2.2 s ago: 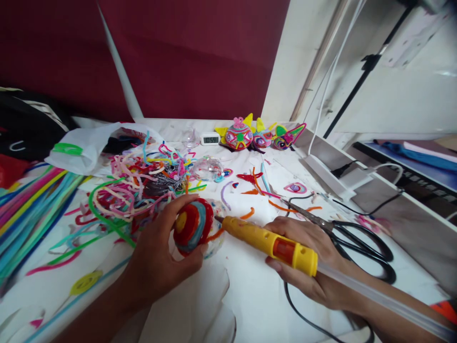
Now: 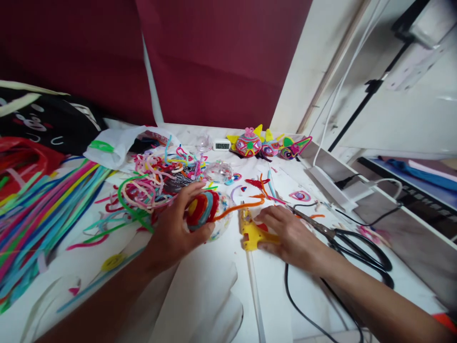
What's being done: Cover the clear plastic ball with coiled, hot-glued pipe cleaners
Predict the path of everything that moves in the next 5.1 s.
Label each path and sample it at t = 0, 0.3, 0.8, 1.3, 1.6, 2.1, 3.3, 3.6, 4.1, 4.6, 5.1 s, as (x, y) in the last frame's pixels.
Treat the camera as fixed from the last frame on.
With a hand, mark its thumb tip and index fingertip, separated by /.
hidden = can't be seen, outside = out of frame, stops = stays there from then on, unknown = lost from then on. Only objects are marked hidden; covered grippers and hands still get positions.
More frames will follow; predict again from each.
clear plastic ball with coiled pipe cleaners: (206, 210) (207, 214) (209, 215) (213, 220) (216, 224) (217, 229) (249, 171) (240, 177) (219, 196) (208, 198) (205, 198)
orange pipe cleaner: (237, 207) (237, 208) (234, 205) (240, 198) (243, 197) (240, 207) (279, 170) (268, 177) (246, 195) (228, 196) (225, 195)
left hand: (212, 221)/(205, 185) (214, 226)/(208, 188) (214, 229)/(213, 191) (215, 234)/(214, 194) (214, 237)/(218, 197) (208, 245)/(223, 200) (255, 187)/(242, 147) (250, 192)/(235, 156) (227, 207)/(216, 178) (215, 208)/(205, 181) (214, 206)/(203, 181)
right hand: (259, 243)/(253, 225) (238, 235)/(243, 223) (230, 206)/(241, 208) (227, 208)/(239, 210) (228, 213)/(242, 215) (232, 228)/(240, 201) (279, 175)/(278, 161) (263, 190)/(269, 170) (241, 205)/(242, 185) (248, 196)/(243, 195) (266, 242)/(255, 233)

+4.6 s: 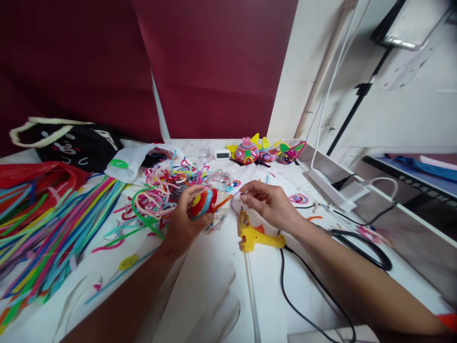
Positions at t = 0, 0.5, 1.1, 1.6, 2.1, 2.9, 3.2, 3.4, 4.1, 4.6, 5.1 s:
clear plastic ball with coiled pipe cleaners: (206, 204) (204, 204) (207, 208) (211, 211) stops
yellow hot glue gun: (253, 236) (250, 236) (276, 213) (266, 226) (269, 226) (269, 225) (268, 225) (269, 223) (271, 211) (272, 218) (271, 221)
orange pipe cleaner: (224, 202) (222, 201) (227, 206) (234, 210) (234, 210) (234, 211) (234, 211) (235, 211) (232, 220) (229, 221) (226, 220)
left hand: (212, 213)/(204, 189) (211, 211)/(202, 190) (213, 216)/(205, 192) (217, 221)/(209, 193) (217, 221)/(208, 193) (216, 221)/(208, 192) stops
right hand: (241, 201)/(238, 200) (263, 244)/(253, 236) (285, 229)/(289, 213) (280, 250)/(282, 222) (282, 247)/(288, 220) (283, 246)/(290, 218) (283, 246)/(290, 219) (283, 243)/(292, 219) (284, 229)/(296, 210) (289, 237)/(296, 213) (288, 240)/(296, 216)

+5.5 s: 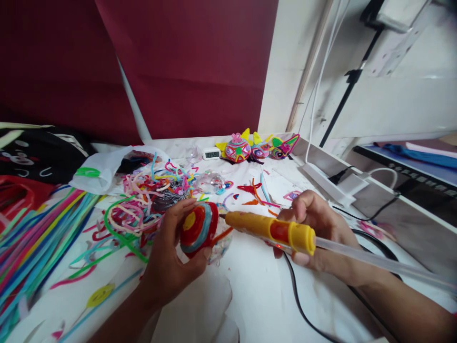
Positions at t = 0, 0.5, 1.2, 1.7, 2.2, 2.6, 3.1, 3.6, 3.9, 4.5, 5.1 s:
clear plastic ball with coiled pipe cleaners: (201, 229) (200, 228) (200, 226) (193, 221) (197, 225) (199, 228) (198, 227) (202, 229) (200, 230) (204, 241) (199, 226)
yellow hot glue gun: (271, 230) (272, 240) (275, 255) (255, 223) (244, 249) (248, 250) stops
orange pipe cleaner: (223, 234) (219, 235) (222, 230) (211, 220) (217, 226) (217, 231) (216, 229) (217, 225) hidden hidden hidden
left hand: (205, 243)/(196, 205) (203, 241)/(195, 205) (205, 238)/(195, 204) (194, 232)/(179, 195) (200, 237)/(187, 199) (203, 238)/(193, 201) (203, 239)/(196, 202) (207, 242)/(200, 205) (204, 245)/(199, 207) (203, 266)/(202, 203) (197, 258)/(202, 184)
right hand: (294, 258)/(301, 223) (295, 269)/(302, 228) (292, 283)/(301, 238) (261, 238)/(265, 218) (249, 257)/(243, 244) (226, 232)/(226, 226) (225, 217)/(226, 224) (220, 216)/(220, 221) (218, 219)/(221, 220) (222, 245)/(217, 207) (220, 246)/(208, 202)

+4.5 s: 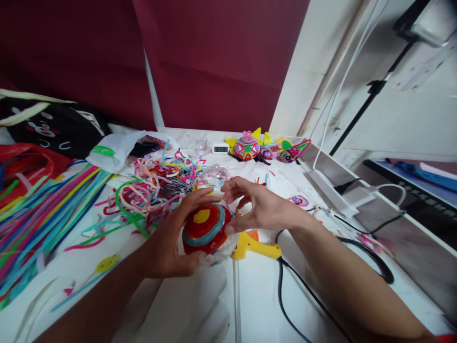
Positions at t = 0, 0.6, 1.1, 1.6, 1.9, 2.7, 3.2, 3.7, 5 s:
clear plastic ball with coiled pipe cleaners: (208, 228) (207, 212) (223, 181) (225, 177) (219, 184) (213, 192) (214, 193) (212, 196) (200, 187)
left hand: (204, 251)/(210, 192) (202, 240)/(212, 174) (215, 193)/(205, 142) (227, 186)/(216, 161) (221, 194)/(210, 173) (214, 203)/(206, 177) (210, 209)/(207, 174) (210, 208)/(209, 178) (206, 200)/(190, 170)
right hand: (224, 234)/(223, 199) (224, 233)/(216, 192) (232, 198)/(241, 164) unknown

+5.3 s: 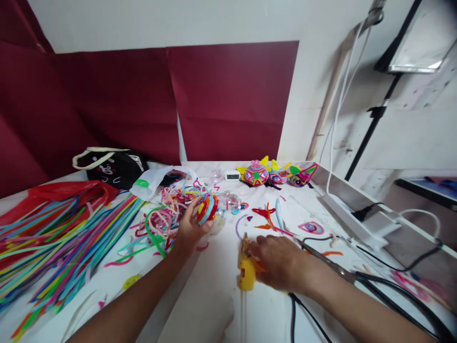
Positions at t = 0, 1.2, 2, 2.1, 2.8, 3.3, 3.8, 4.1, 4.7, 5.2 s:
clear plastic ball with coiled pipe cleaners: (208, 210) (211, 219) (216, 227) (216, 228) (216, 227) (217, 229) (218, 229) (218, 229) (217, 232) (208, 226)
yellow hot glue gun: (248, 267) (261, 244) (252, 256) (251, 255) (261, 252) (265, 258) (255, 261) (255, 267) (254, 278) (248, 267)
left hand: (212, 220)/(204, 197) (211, 227)/(207, 209) (219, 235)/(211, 214) (219, 236)/(212, 214) (219, 236)/(212, 214) (220, 236)/(212, 215) (220, 236)/(212, 215) (221, 237)/(212, 215) (220, 240)/(212, 214) (213, 234)/(205, 210)
right hand: (259, 274)/(251, 257) (255, 264)/(252, 263) (245, 273)/(241, 271) (244, 273)/(241, 268) (256, 270)/(248, 272) (255, 279)/(254, 281) (247, 280)/(245, 274) unknown

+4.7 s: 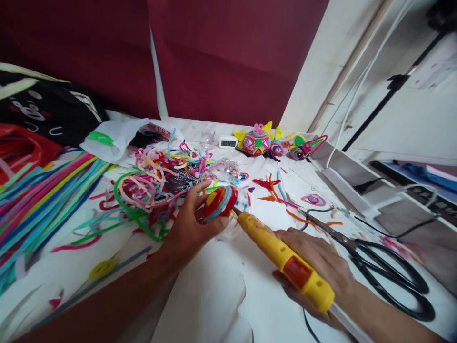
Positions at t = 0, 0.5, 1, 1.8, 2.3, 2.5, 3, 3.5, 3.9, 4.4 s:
clear plastic ball with coiled pipe cleaners: (223, 204) (209, 197) (205, 193) (213, 205) (216, 206) (218, 209) (212, 206) (86, 131) (75, 129) (142, 150)
yellow hot glue gun: (284, 259) (272, 246) (250, 259) (253, 270) stops
short green pipe cleaner: hidden hidden hidden hidden hidden hidden hidden (143, 238) (146, 217) (210, 192)
left hand: (231, 215)/(213, 183) (218, 207)/(203, 177) (214, 206)/(193, 170) (216, 222)/(204, 170) (223, 222)/(209, 176) (226, 227)/(212, 181) (218, 223)/(205, 173) (97, 141)/(3, 92) (83, 138)/outside (138, 162)/(95, 117)
right hand: (279, 276)/(270, 238) (275, 256)/(269, 226) (258, 272)/(248, 246) (230, 223)/(231, 196) (231, 220)/(233, 193) (234, 223)/(236, 197) (229, 221)/(229, 193) (162, 246)/(160, 250) (163, 218)/(160, 225) (232, 190)/(232, 176)

